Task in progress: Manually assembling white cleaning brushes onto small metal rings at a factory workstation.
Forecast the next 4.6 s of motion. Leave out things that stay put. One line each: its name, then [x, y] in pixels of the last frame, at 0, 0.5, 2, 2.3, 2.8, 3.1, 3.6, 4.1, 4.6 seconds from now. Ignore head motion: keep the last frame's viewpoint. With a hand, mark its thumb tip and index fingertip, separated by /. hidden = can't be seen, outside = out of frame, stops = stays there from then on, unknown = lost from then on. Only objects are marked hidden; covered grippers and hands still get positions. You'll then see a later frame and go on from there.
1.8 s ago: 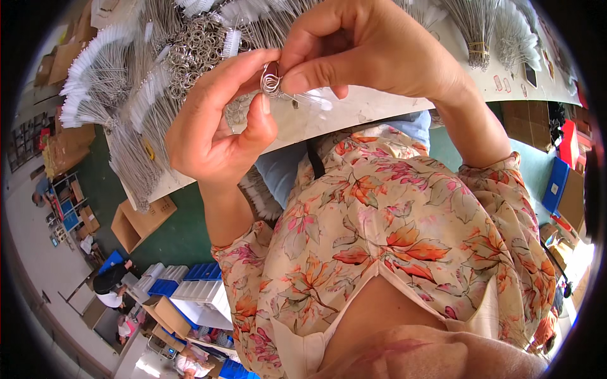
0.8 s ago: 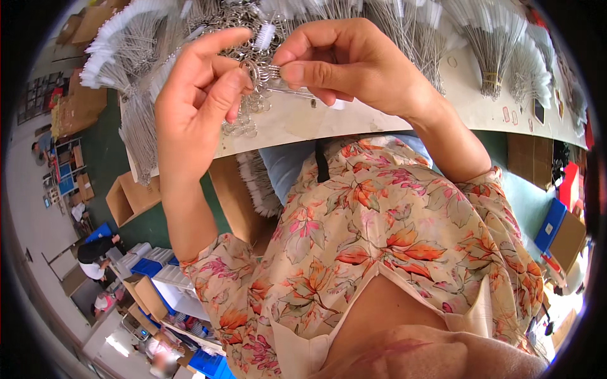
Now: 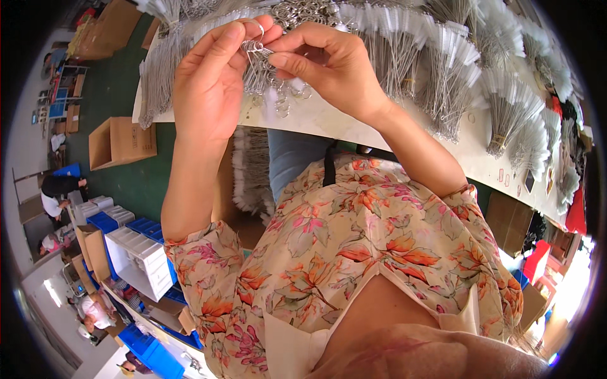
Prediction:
small metal ring: [254, 32] [204, 139] hidden hidden hidden hidden hidden hidden hidden
bunch of white wire brushes: [266, 76] [194, 174] hidden hidden hidden hidden hidden hidden hidden
bunch of white wire brushes: hidden hidden hidden hidden hidden outside outside [507, 31] outside
left hand: [230, 30]/[251, 24] [197, 141]/[204, 138] outside outside outside outside outside outside [177, 80]/[193, 75]
right hand: [274, 62]/[271, 54] [296, 131]/[294, 127] [407, 83]/[406, 75] [428, 51]/[426, 44] outside outside unknown

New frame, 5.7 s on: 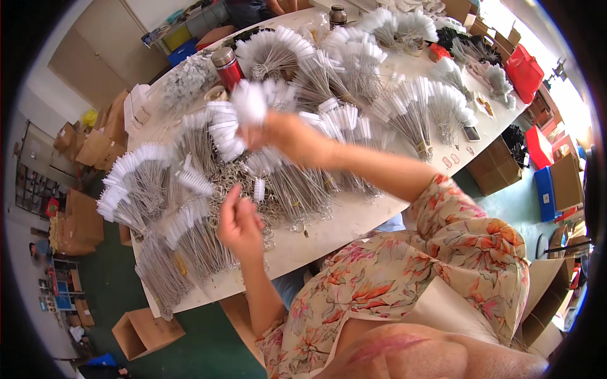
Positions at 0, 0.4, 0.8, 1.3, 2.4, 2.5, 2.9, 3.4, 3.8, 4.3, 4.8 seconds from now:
bunch of white wire brushes: [250, 112] [277, 231] [326, 203] hidden [343, 192] [345, 187] [308, 224] [283, 234] [299, 232] [333, 214] [347, 210]
left hand: [242, 199]/[238, 186] [274, 199]/[270, 194] [284, 222]/[245, 186] [321, 255]/[310, 250] [278, 233]/[279, 223] [278, 235]/[279, 223] [278, 237]/[263, 223] [273, 238]/[262, 222] [273, 242]/[264, 223] [270, 233]/[264, 218] [167, 261]/[163, 265]
right hand: [254, 134]/[240, 128] [278, 169]/[268, 180] [284, 224]/[282, 227] [327, 248]/[330, 249] [308, 242]/[299, 239] [308, 239]/[298, 235] [295, 233]/[289, 229] [283, 232]/[282, 235] [285, 228]/[282, 228] [301, 229]/[295, 228] [316, 233]/[306, 233]

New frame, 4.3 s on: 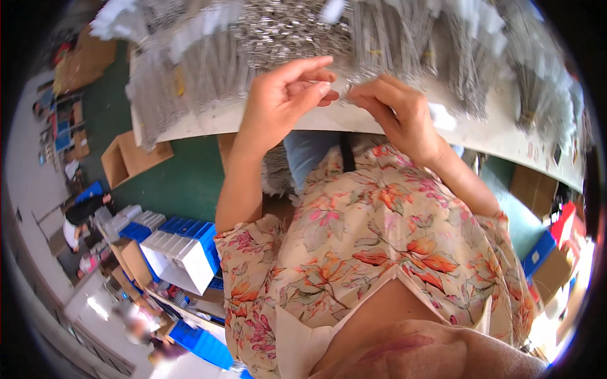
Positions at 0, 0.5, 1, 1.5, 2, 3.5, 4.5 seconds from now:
small metal ring: [345, 95] [347, 102] [348, 109] stops
left hand: [315, 84]/[315, 58] [157, 87]/[151, 92] [153, 87]/[149, 89] [149, 93]/[149, 94] [194, 67]/[190, 68] [182, 72]/[182, 74] [323, 5]/[340, 10]
right hand: [364, 101]/[357, 95] [372, 113]/[360, 106] [380, 7]/[387, 5] outside [530, 48]/[521, 43] [525, 27]/[522, 36] unknown

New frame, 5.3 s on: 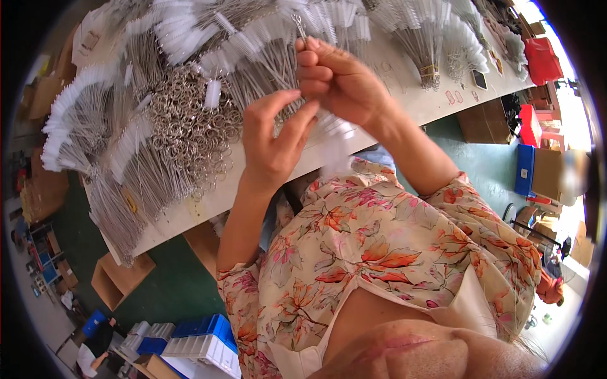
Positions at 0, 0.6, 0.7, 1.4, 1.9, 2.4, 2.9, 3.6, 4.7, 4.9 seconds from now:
bunch of white wire brushes: [332, 128] [335, 132] [335, 133] [339, 138] [290, 163] [288, 167] [276, 174] [247, 200] [248, 240] hidden
small metal ring: hidden hidden hidden [249, 167] [250, 156] [247, 139] [239, 146] [219, 160] hidden hidden
bunch of thin wire brushes: [313, 81] [286, 154] [300, 163] [274, 164] [281, 152] [265, 148] [261, 145] [270, 160] hidden hidden
left hand: [307, 116]/[295, 95] [283, 156]/[274, 144] [294, 166]/[285, 152] [250, 167]/[247, 164] [251, 166]/[246, 142] [240, 151]/[235, 120] [226, 141]/[233, 130] [206, 164]/[214, 153] [266, 236]/[263, 236] [248, 233]/[250, 233]
right hand: [315, 43]/[299, 56] [289, 147]/[286, 151] [303, 157]/[303, 166] [290, 170]/[287, 167] [282, 155]/[277, 162] [264, 146]/[261, 142] [264, 142]/[259, 143] [247, 168]/[245, 164] [272, 194]/[271, 190] [266, 198]/[263, 193]

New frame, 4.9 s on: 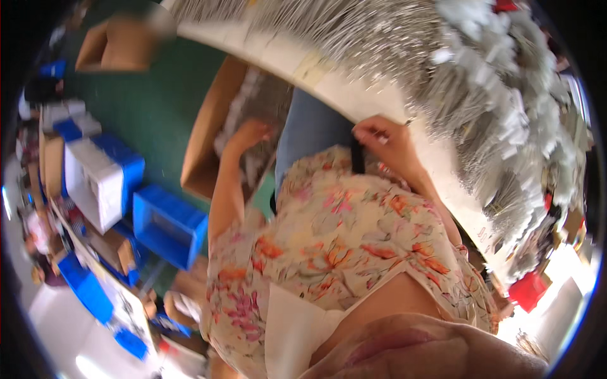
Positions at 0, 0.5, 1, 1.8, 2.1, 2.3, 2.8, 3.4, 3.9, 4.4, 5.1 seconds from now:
bunch of white wire brushes: hidden hidden hidden [499, 61] [504, 83] hidden hidden hidden hidden [517, 58] [393, 114]
right hand: [361, 134]/[359, 128] [467, 131]/[467, 122] [519, 56]/[515, 54] [502, 79]/[500, 69] [505, 70]/[504, 61] unknown

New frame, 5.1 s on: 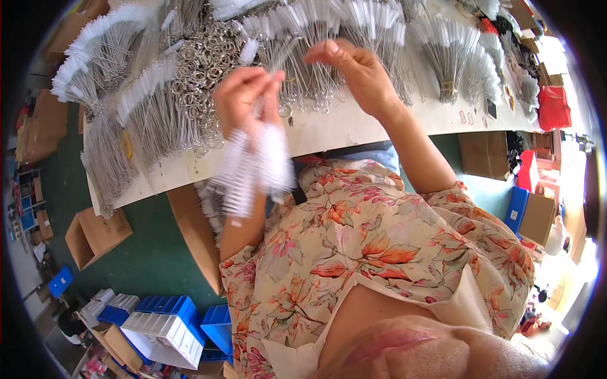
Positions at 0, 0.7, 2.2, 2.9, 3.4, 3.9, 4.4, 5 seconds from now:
bunch of white wire brushes: [254, 152] [398, 115] [313, 128] [351, 119] [277, 124] [274, 124] [271, 122] [363, 121]
small metal ring: hidden hidden [277, 133] [276, 141] [266, 124] [264, 125] [261, 123] [300, 128]
left hand: [277, 80]/[272, 76] [322, 153]/[320, 142] [266, 128]/[269, 127] [274, 150]/[269, 124] [265, 135]/[257, 109] [266, 138]/[262, 111] [259, 133]/[252, 107] [183, 129]/[182, 118]
right hand: [325, 49]/[306, 50] [350, 124]/[347, 121] [312, 128]/[308, 127] [300, 155]/[292, 148] [279, 124]/[271, 130] [278, 125]/[275, 129] [272, 120]/[266, 120] [309, 134]/[306, 129]

